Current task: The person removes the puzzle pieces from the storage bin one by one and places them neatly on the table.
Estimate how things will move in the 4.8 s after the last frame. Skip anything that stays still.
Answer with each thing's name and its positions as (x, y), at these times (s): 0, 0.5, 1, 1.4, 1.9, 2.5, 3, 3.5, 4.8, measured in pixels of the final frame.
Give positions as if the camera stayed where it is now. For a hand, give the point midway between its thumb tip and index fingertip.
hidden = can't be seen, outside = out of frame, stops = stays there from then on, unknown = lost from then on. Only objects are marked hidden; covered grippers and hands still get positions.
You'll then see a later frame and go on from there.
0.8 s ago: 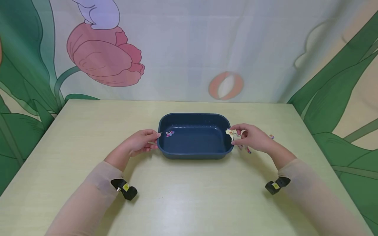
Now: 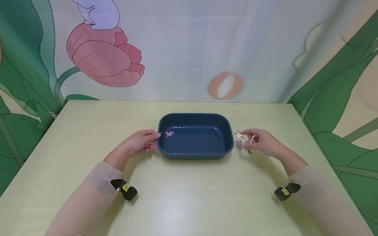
pale yellow puzzle piece: (243, 138) (249, 141) (251, 143) (255, 144) stops
right hand: (237, 138) (244, 141) (247, 142) (250, 144) (251, 145) (252, 145) (252, 141) (228, 129) (174, 129)

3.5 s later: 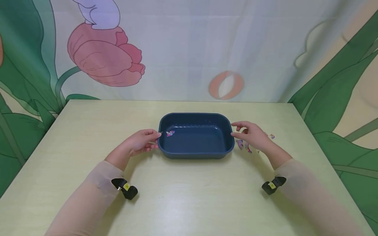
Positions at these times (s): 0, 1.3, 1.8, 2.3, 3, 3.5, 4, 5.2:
purple triangular puzzle piece: (169, 134) (169, 134) (169, 134) (168, 139) (167, 141) (169, 143) (167, 143) (174, 141)
right hand: (228, 129) (175, 129) (174, 137) (173, 140) (170, 140) (170, 141) (170, 143) (175, 139)

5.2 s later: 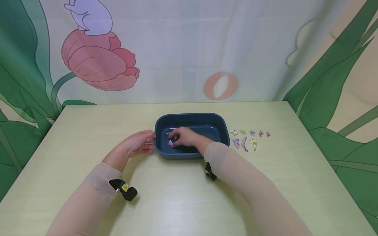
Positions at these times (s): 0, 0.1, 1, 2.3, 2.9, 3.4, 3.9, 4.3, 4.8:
purple triangular puzzle piece: (170, 143) (170, 143) (173, 138) (215, 134) (228, 135) (238, 140) (247, 143) (256, 143) (262, 145)
right hand: (172, 141) (172, 141) (174, 136) (215, 133) (225, 134) (236, 137) (244, 139) (251, 141) (256, 143)

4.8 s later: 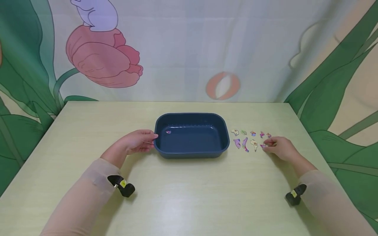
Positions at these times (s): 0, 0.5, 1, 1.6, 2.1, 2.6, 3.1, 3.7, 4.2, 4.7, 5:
small pink puzzle piece: (168, 132) (168, 132) (168, 132) (168, 132) (168, 132) (168, 132) (169, 137) (170, 142) (169, 144) (172, 142) (172, 142)
right hand: (257, 143) (253, 138) (225, 127) (197, 125) (175, 130) (175, 134) (173, 136) (173, 141) (171, 143) (176, 137) (174, 139)

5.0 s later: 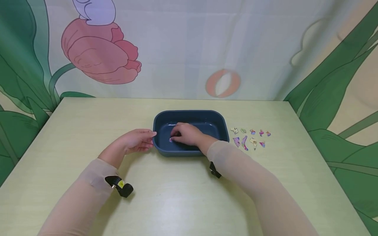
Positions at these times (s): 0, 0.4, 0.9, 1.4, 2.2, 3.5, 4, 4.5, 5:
small pink puzzle piece: (171, 140) (171, 140) (170, 140) (165, 138) (165, 138) (166, 141) (168, 145) (170, 148) (163, 140)
right hand: (173, 137) (173, 139) (173, 140) (170, 137) (169, 139) (169, 144) (168, 147) (173, 147) (168, 140)

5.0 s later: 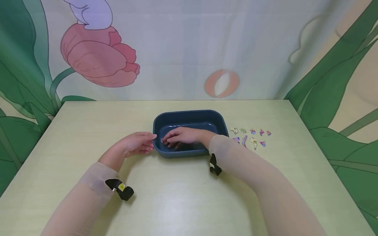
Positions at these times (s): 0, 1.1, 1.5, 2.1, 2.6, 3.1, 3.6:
small pink puzzle piece: (162, 141) (166, 144) (175, 136) (210, 132) (233, 129) (250, 130) (267, 136)
right hand: (167, 142) (167, 142) (176, 135) (209, 132) (230, 130) (245, 130) (261, 134)

